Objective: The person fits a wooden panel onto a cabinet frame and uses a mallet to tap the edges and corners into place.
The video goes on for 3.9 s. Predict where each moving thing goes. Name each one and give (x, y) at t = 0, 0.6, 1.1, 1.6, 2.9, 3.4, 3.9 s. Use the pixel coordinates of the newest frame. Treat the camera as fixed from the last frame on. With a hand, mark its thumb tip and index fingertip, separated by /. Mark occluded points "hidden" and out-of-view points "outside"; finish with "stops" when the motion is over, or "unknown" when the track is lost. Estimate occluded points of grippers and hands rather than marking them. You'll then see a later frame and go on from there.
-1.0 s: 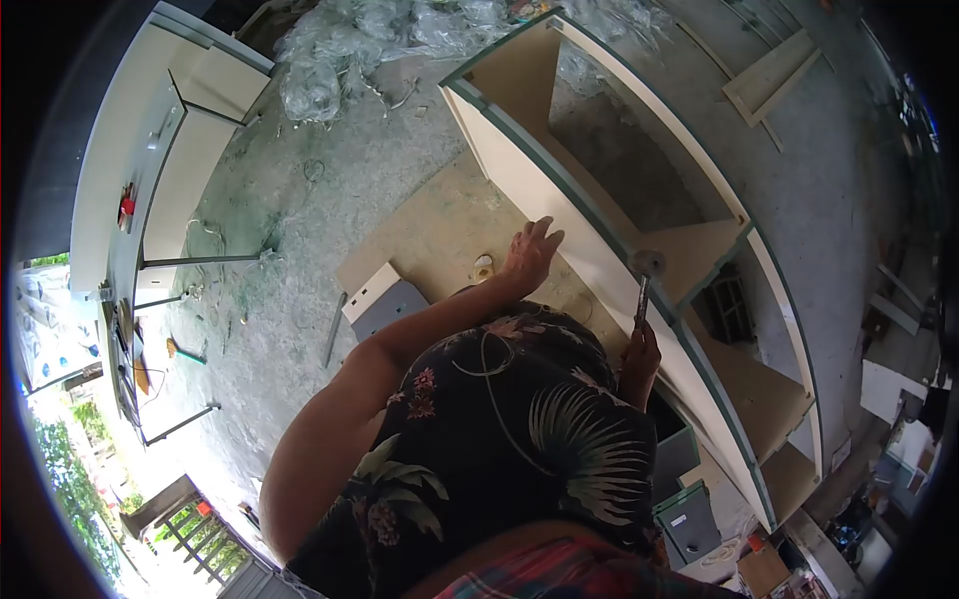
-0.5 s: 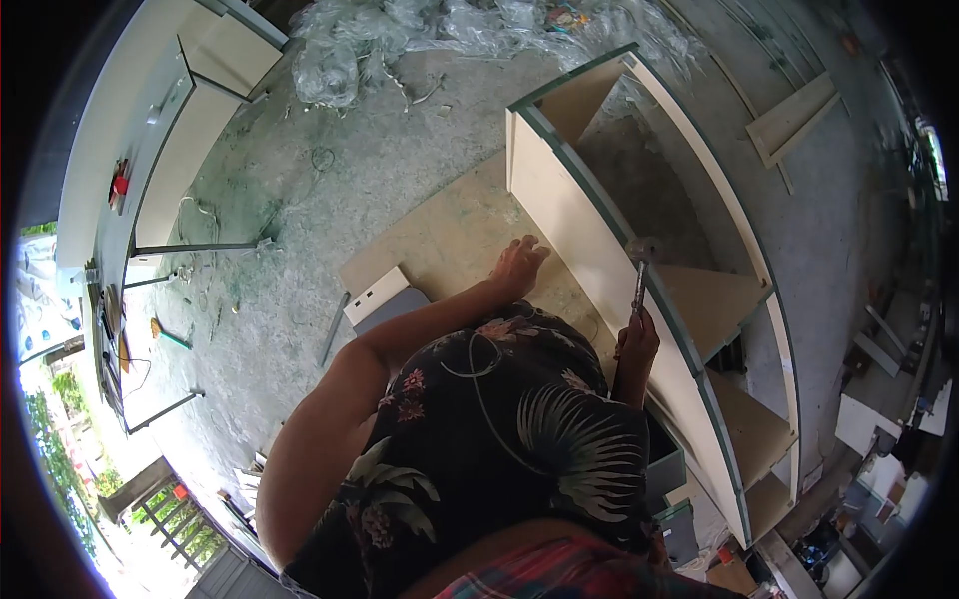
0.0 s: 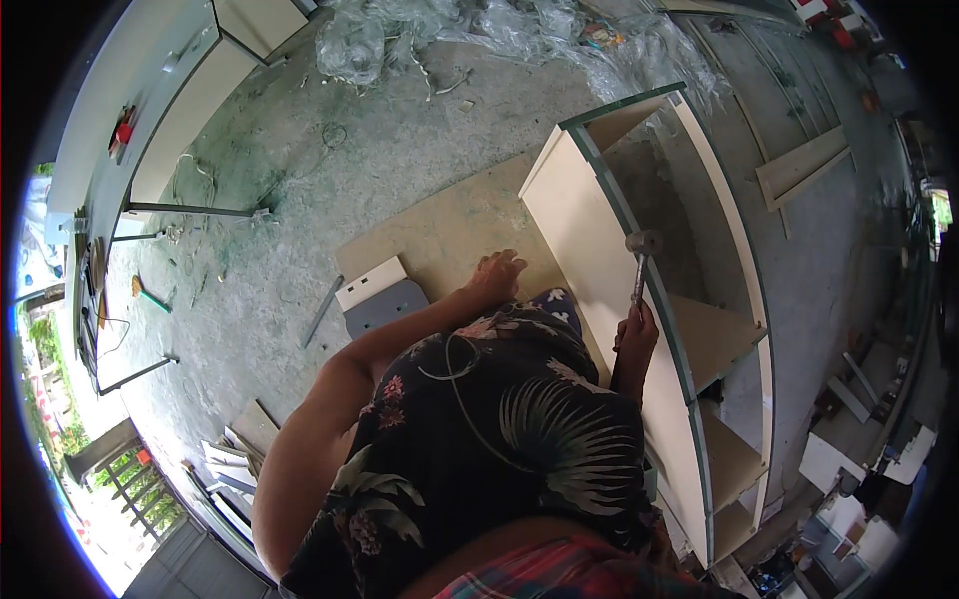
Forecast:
metal-handled mallet: (638, 283) (611, 186) (622, 158) (617, 126) (679, 67) (708, 66) (561, 70)
left hand: (515, 284)/(523, 264) (472, 249)/(473, 229) (504, 168)/(504, 150) (555, 154)/(560, 130) (551, 149)/(560, 134) (553, 155)/(561, 140) (512, 147)/(516, 136)
right hand: (632, 307)/(629, 298) (613, 201)/(607, 189) (627, 178)/(620, 172) (628, 137)/(626, 139) (684, 68)/(686, 77) (715, 76)/(719, 90) (564, 85)/(571, 99)

